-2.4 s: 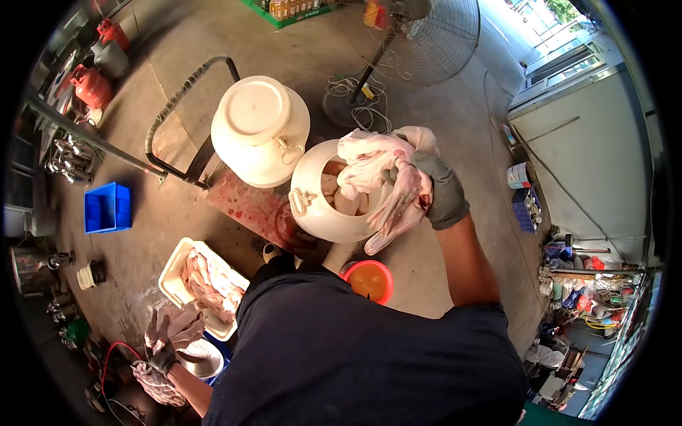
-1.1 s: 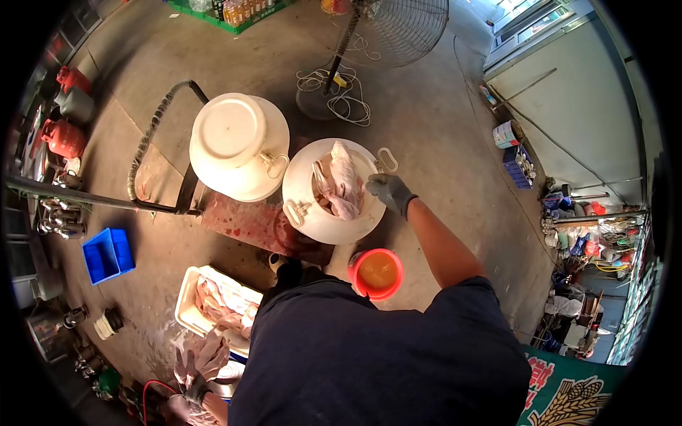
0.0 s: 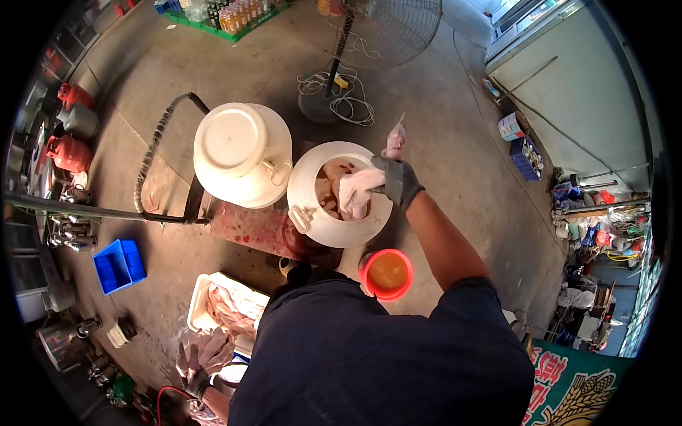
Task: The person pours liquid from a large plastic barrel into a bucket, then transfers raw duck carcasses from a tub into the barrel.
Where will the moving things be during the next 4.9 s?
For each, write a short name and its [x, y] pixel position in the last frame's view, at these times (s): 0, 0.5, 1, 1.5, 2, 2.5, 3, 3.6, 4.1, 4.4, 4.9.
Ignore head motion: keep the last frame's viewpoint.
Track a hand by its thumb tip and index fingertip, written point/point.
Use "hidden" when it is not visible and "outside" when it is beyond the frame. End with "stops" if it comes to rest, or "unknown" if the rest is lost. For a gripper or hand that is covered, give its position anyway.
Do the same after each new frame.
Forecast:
raw duck carcasses: [360, 185] [346, 192] [346, 192] [346, 192] hidden hidden hidden hidden hidden hidden hidden
raw duck carcasses: [207, 355] [209, 354] [184, 328] [300, 205] [355, 201] [353, 191] [350, 186] [337, 189] [340, 207] [344, 211] [334, 195]
left hand: [194, 347]/[184, 344] [192, 346]/[184, 343] [168, 353]/[166, 341] [319, 275]/[305, 261] [356, 246]/[353, 230] [354, 187]/[349, 178] [323, 185]/[324, 179] [241, 251]/[241, 245] [227, 353]/[224, 349] [234, 319]/[233, 315] [242, 329]/[239, 325]
right hand: [377, 159]/[375, 162] [353, 209]/[350, 209] [314, 257]/[309, 257] [359, 183]/[319, 183] [392, 191]/[373, 181] [402, 193]/[387, 194] [391, 304]/[388, 304] [340, 188]/[347, 184] [331, 194]/[336, 191] [331, 196]/[333, 191] [346, 196]/[349, 195]

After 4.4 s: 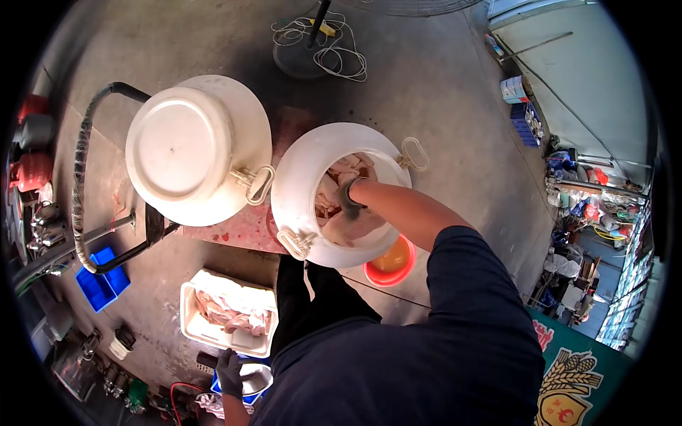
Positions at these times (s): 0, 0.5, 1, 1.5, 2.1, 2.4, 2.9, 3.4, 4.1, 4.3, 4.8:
raw duck carcasses: hidden hidden hidden [256, 324] [256, 324] [260, 317] [243, 337] [242, 341] [237, 340] stops
left hand: [235, 357]/[232, 351] [246, 363]/[241, 357] [300, 388]/[296, 383] [288, 401]/[282, 397] [246, 367]/[242, 363] [234, 336]/[223, 332] [244, 336]/[252, 335] [250, 337]/[254, 334] [247, 335]/[249, 331] [253, 334]/[250, 328] [247, 336]/[248, 334]
right hand: [329, 195]/[331, 184] [356, 210]/[359, 204] [351, 255]/[345, 246] [306, 345]/[300, 335] [264, 345]/[264, 340] [261, 313]/[264, 303] [250, 337]/[252, 334] [225, 323]/[222, 320] [229, 324]/[227, 319] [248, 337]/[243, 333] [237, 327]/[236, 322]

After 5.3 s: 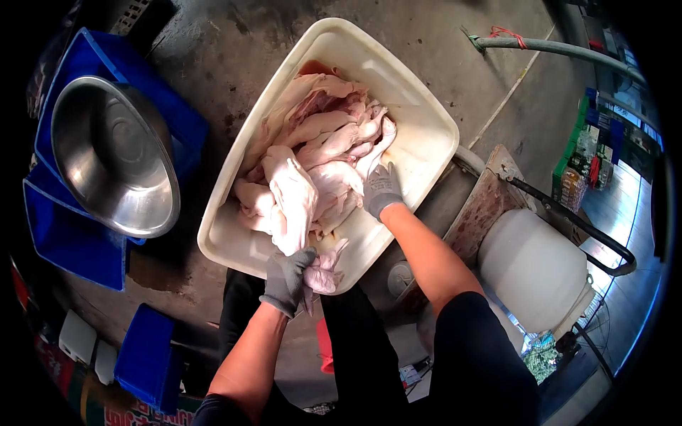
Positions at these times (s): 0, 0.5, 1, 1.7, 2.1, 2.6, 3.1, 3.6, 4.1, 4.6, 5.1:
raw duck carcasses: [281, 204] [280, 263] outside outside hidden hidden hidden [557, 423] [513, 420] [509, 393] [504, 387]
raw duck carcass: [337, 190] [405, 327] hidden hidden [520, 421] [499, 395] [502, 392] [502, 392] hidden hidden hidden
left hand: [311, 253]/[311, 252] [311, 315]/[305, 295] unknown
right hand: [365, 190]/[369, 180] [399, 347]/[408, 327] unknown

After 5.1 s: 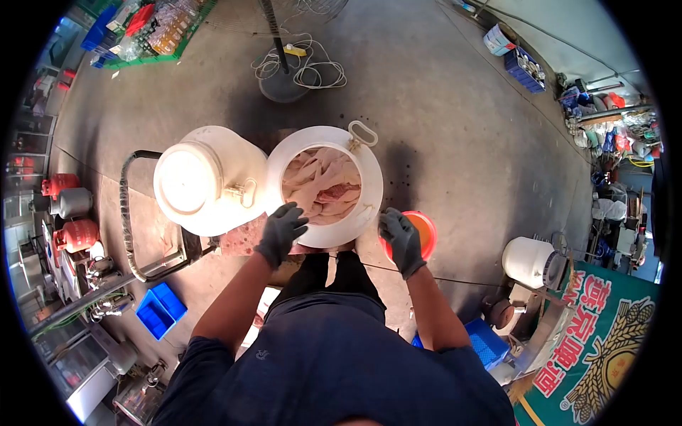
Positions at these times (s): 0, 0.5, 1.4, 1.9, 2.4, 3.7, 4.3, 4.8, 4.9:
raw duck carcasses: [320, 186] [317, 186] [319, 196] [324, 198] [333, 184] [302, 199] hidden hidden hidden
left hand: [298, 215]/[299, 206] [227, 291]/[226, 286] [250, 325]/[251, 323] [244, 335]/[244, 332] [257, 347]/[256, 345] [291, 355]/[290, 351] [297, 376]/[297, 372] [301, 355]/[303, 350] [301, 350]/[304, 345]
right hand: [388, 216]/[385, 209] [309, 190]/[307, 179] [370, 193]/[370, 191] [307, 195]/[308, 192] [316, 193]/[316, 188] [318, 209]/[313, 203] [312, 322]/[308, 317] [296, 336]/[293, 328] [291, 331]/[288, 322]

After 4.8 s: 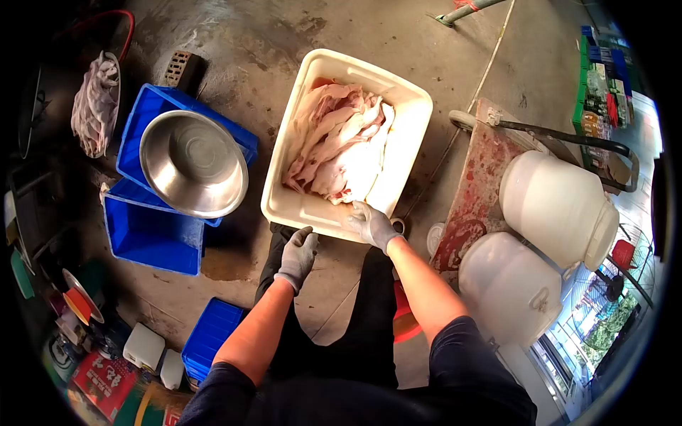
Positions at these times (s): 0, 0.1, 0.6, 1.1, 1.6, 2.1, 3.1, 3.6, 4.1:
raw duck carcasses: [330, 144] [330, 144] [330, 140] [340, 150] [312, 189] [306, 204] [312, 178] stops
left hand: [316, 236]/[314, 229] [312, 225]/[310, 219] [282, 203]/[282, 199] [320, 187]/[327, 188] [345, 220]/[353, 218] [339, 235]/[351, 230] [314, 204]/[339, 205] [334, 209]/[337, 211] [338, 213]/[338, 215]
right hand: [347, 219]/[353, 205] [327, 185]/[337, 177] [308, 156]/[332, 151] [342, 181]/[350, 175] [337, 213]/[352, 207] [285, 172]/[287, 174] [332, 223]/[331, 206] [342, 159]/[343, 156] [359, 112]/[359, 104]

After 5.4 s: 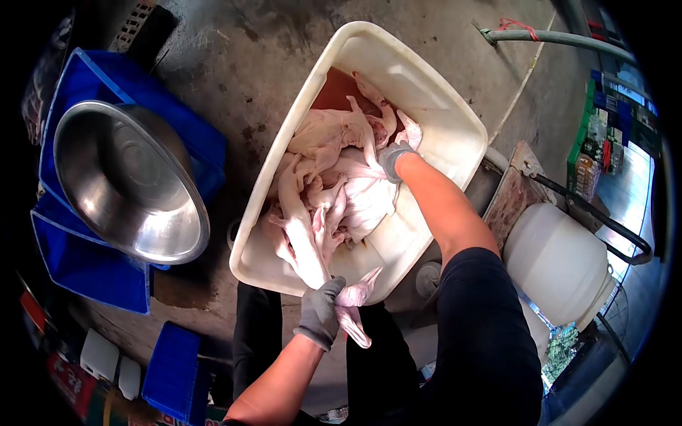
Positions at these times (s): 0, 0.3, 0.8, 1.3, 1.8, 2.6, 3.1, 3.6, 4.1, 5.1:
raw duck carcasses: [302, 234] [300, 240] [296, 255] [362, 345] outside hidden hidden outside [521, 365] [571, 344]
raw duck carcasses: [343, 144] [342, 158] [357, 215] [504, 395] hidden hidden hidden [547, 425] [548, 401] [534, 373]
left hand: [341, 281]/[340, 282] [338, 278]/[341, 280] [346, 300]/[344, 294] [392, 389]/[387, 378] outside unknown
right hand: [392, 172]/[389, 161] [386, 208]/[387, 203] [382, 289]/[381, 274] [464, 412]/[459, 401] unknown

